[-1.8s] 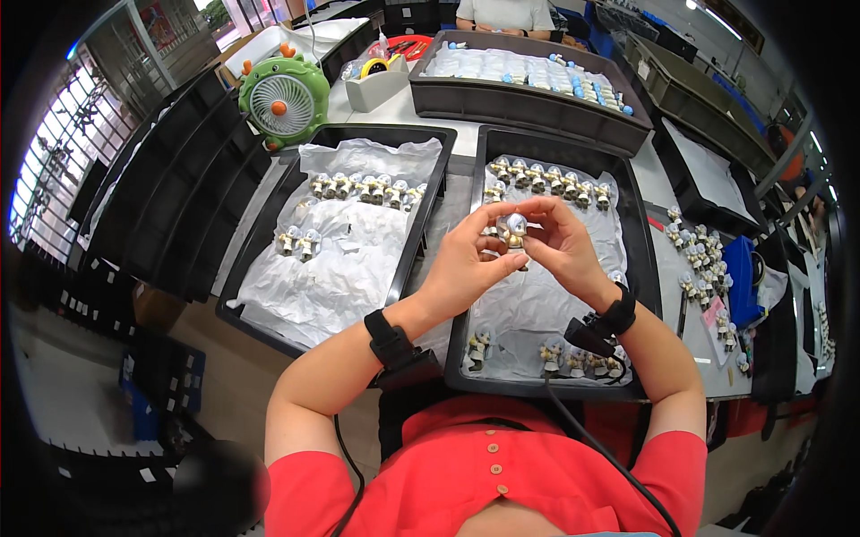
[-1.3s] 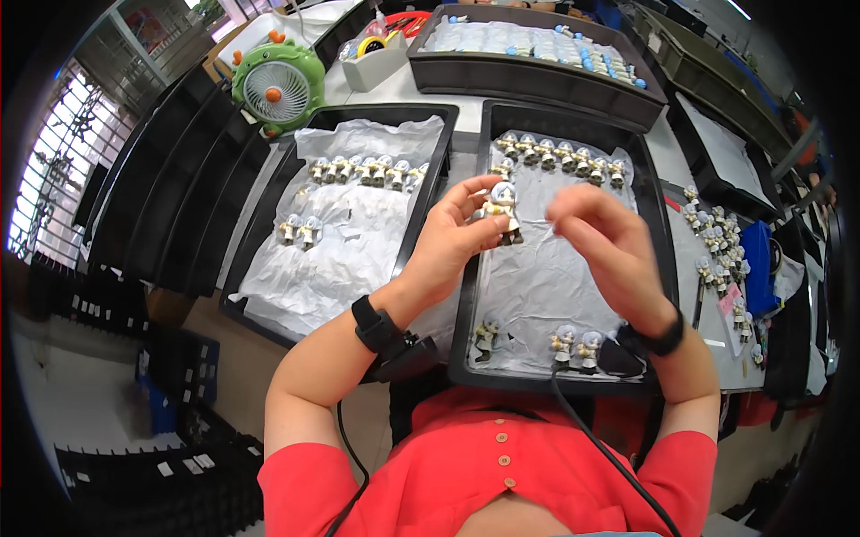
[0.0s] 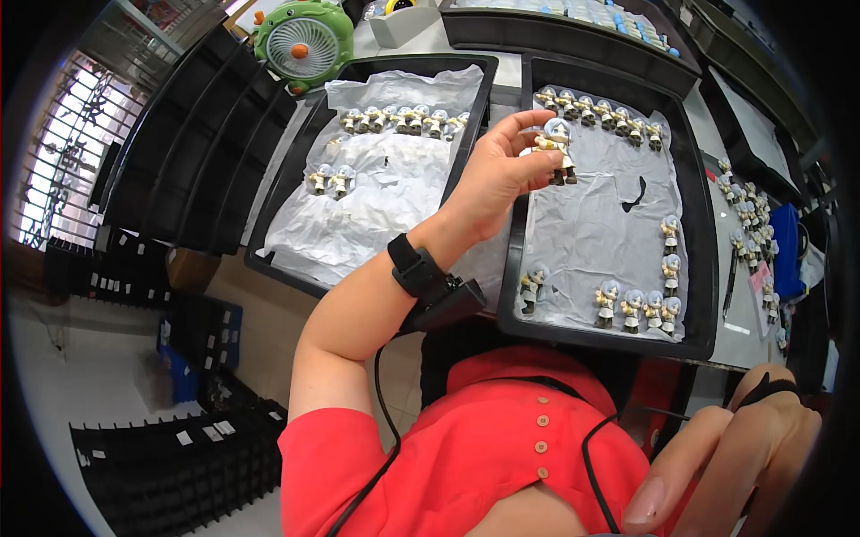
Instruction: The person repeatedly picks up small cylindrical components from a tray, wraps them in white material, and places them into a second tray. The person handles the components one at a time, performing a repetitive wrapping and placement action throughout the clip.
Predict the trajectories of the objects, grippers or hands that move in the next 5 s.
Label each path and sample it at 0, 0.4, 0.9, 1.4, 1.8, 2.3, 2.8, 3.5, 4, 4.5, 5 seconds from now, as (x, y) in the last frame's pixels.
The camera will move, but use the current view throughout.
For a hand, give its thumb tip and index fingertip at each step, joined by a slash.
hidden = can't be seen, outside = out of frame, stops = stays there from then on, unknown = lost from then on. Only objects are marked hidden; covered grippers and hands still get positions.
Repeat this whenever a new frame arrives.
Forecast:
small white-haired figurine: (558, 150) (559, 150) (553, 149) (547, 149) (547, 150) (548, 149) (546, 147) (547, 137) (562, 150) (561, 154) (569, 155)
left hand: (560, 155)/(552, 119) (551, 153)/(546, 120) (546, 152)/(541, 120) (559, 158)/(552, 122) (556, 156)/(549, 121) (553, 156)/(546, 122) (553, 154)/(546, 121) (540, 149)/(537, 115) (551, 164)/(547, 127) (545, 156)/(542, 130) (551, 167)/(558, 129)
right hand: (702, 483)/(677, 485) (710, 471)/(686, 470) (706, 457)/(682, 452) (736, 425)/(707, 418) (723, 453)/(694, 442) (723, 471)/(698, 417) (736, 427)/(708, 406) (701, 135)/(676, 123) (598, 146)/(578, 160) (579, 174)/(558, 180) (571, 188)/(574, 181)

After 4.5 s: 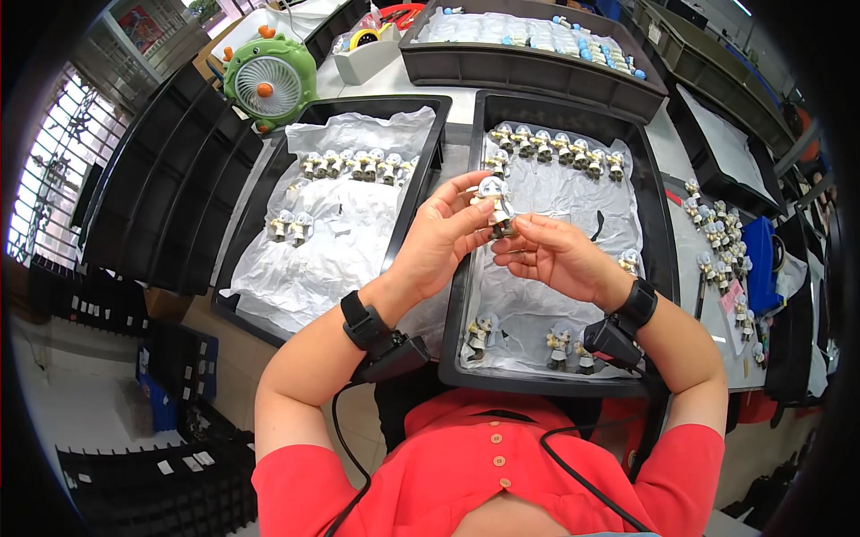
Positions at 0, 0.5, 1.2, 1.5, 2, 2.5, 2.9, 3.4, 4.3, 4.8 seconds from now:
small white-haired figurine: (496, 207) (503, 209) (500, 212) (497, 211) (503, 215) (317, 194) (319, 219) (314, 228) stops
small white-haired figurine: (558, 348) (558, 348) (558, 348) (558, 348) (558, 348) (558, 348) (558, 348) (558, 348) (555, 344) (514, 230)
left hand: (487, 205)/(488, 175) (493, 216)/(504, 174) (491, 210)/(499, 176) (485, 202)/(496, 178) (501, 206)/(509, 180) (331, 195)/(330, 176) (323, 221)/(321, 206) (315, 230)/(320, 209) (525, 248)/(537, 226) (518, 227)/(523, 198)
right hand: (525, 219)/(504, 226) (516, 235)/(520, 226) (517, 236)/(515, 222) (517, 233)/(511, 219) (526, 232)/(506, 226) (523, 233)/(499, 227) (525, 229)/(506, 223) (558, 179)/(545, 173) (554, 342)/(550, 313) (519, 247)/(517, 199)

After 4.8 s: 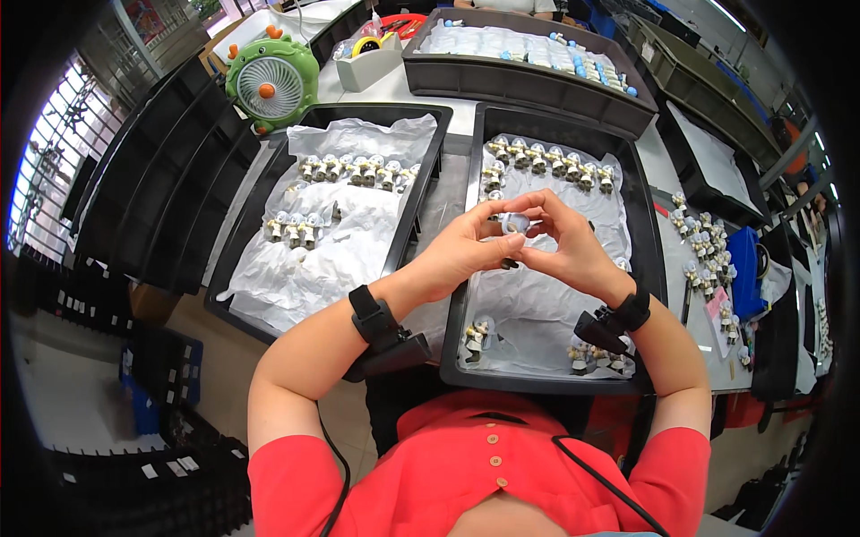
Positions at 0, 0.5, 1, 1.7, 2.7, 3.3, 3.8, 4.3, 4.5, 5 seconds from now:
small white-haired figurine: (513, 236) (510, 228) (512, 231) (509, 231) (504, 218) (500, 212) (328, 222) (327, 237) stops
small white-haired figurine: (476, 338) (476, 338) (476, 338) (476, 338) (476, 338) (476, 338) (476, 338) (476, 338) (482, 335) (521, 254)
left hand: (516, 234)/(519, 208) (495, 215)/(509, 194) (500, 214)/(502, 201) (511, 224)/(524, 211) (483, 197)/(510, 202) (507, 204)/(507, 175) (336, 229)/(328, 206) (344, 219)/(338, 196) (408, 194)/(407, 172) (514, 229)/(520, 215)
right hand: (516, 253)/(515, 208) (504, 269)/(508, 203) (507, 268)/(504, 211) (511, 266)/(511, 207) (527, 222)/(520, 212) (524, 241)/(521, 227) (532, 224)/(526, 216) (500, 331)/(486, 309) (500, 337)/(481, 316) (525, 256)/(519, 221)

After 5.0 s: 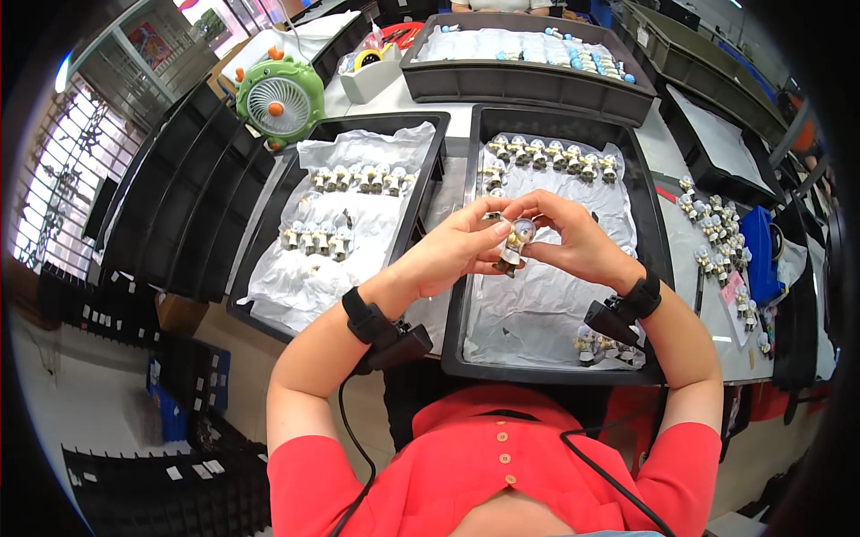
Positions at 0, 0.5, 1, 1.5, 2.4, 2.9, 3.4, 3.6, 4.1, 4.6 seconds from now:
small white-haired figurine: (515, 246) (512, 232) (515, 235) (511, 237) (500, 218) (507, 232) (496, 225) (421, 196) (363, 238) (368, 243)
left hand: (508, 222)/(517, 209) (492, 214)/(510, 199) (497, 218)/(507, 208) (499, 221)/(506, 213) (505, 227)/(510, 196) (496, 216)/(517, 205) (481, 202)/(500, 195) (423, 185)/(431, 162) (372, 241)/(360, 221) (375, 239)/(363, 226)
right hand: (523, 249)/(513, 215) (523, 237)/(508, 205) (524, 238)/(502, 207) (522, 241)/(505, 214) (522, 237)/(512, 204) (523, 223)/(514, 207) (525, 222)/(516, 207) (529, 219)/(519, 205) (529, 240)/(523, 229) (589, 354)/(585, 319)

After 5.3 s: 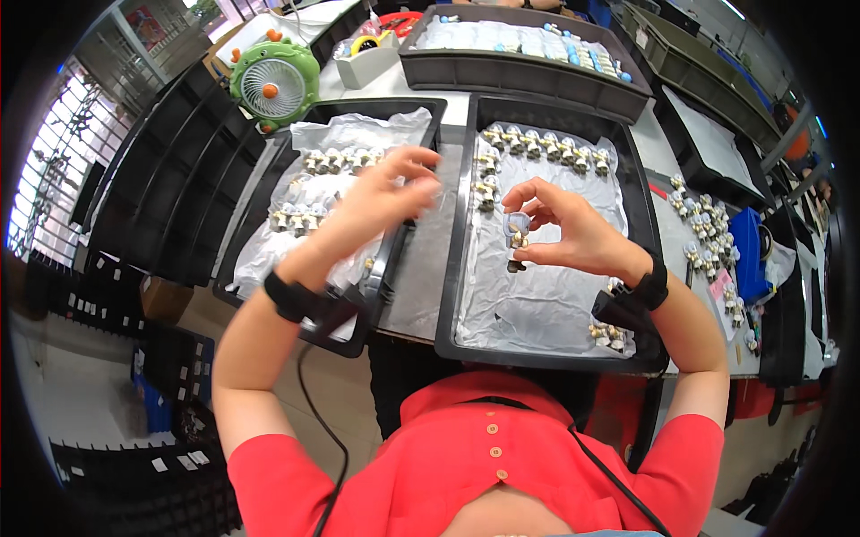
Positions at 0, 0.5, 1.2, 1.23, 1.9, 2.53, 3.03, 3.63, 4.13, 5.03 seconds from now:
small white-haired figurine: (517, 242) (505, 214) (502, 195) (501, 196) (498, 198) (496, 205) (501, 206) (493, 192) (365, 186) (368, 231)
left hand: (435, 184)/(440, 161) (490, 200)/(497, 188) (482, 191)/(485, 185) (483, 192)/(485, 186) (479, 190)/(485, 182) (493, 201)/(512, 192) (485, 190)/(515, 189) (479, 188)/(495, 174) (375, 194)/(369, 174) (366, 229)/(361, 209)
right hand: (520, 252)/(509, 204) (508, 251)/(503, 177) (503, 237)/(518, 196) (504, 237)/(518, 196) (507, 238)/(515, 193) (506, 243)/(506, 193) (505, 246)/(511, 183) (510, 228)/(523, 213) (519, 215)/(519, 207) (522, 220)/(521, 212)

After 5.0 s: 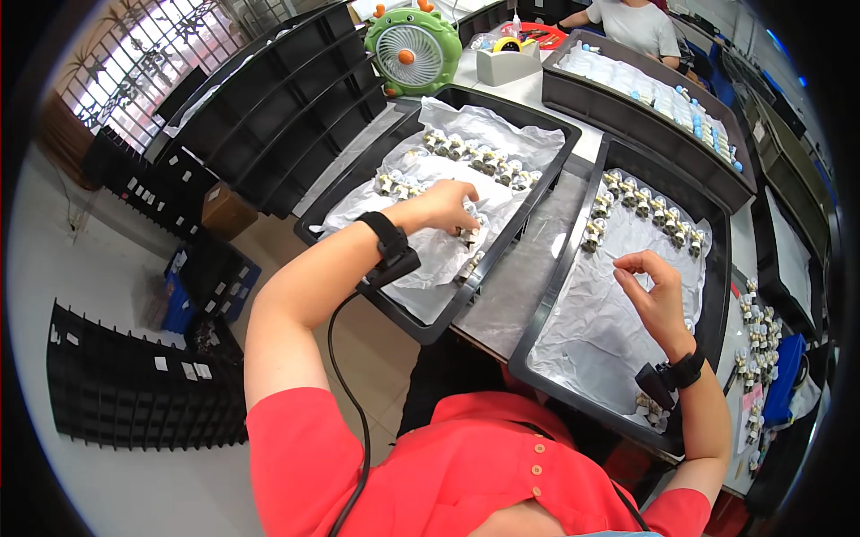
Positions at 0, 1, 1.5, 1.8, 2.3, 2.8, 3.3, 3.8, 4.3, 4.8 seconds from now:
small white-haired figurine: (645, 404) (651, 390) (643, 314) (625, 268) (628, 257) (630, 258) (624, 258) (619, 268) (618, 266) (627, 255)
left hand: (470, 223)/(470, 202) (467, 223)/(473, 212) (480, 188)/(486, 172) (603, 266)/(605, 229) (605, 243)/(619, 247) (605, 248)/(623, 244) (603, 245)/(616, 251) (607, 235)/(625, 259) (602, 231)/(627, 256) (597, 228)/(618, 247)
right hand: (621, 273)/(623, 265) (641, 400)/(648, 376) (631, 329)/(636, 281) (614, 283)/(625, 235) (606, 294)/(623, 225) (602, 294)/(623, 235) (604, 293)/(623, 236) (599, 300)/(614, 238) (599, 301)/(614, 237) (637, 258)/(637, 246)

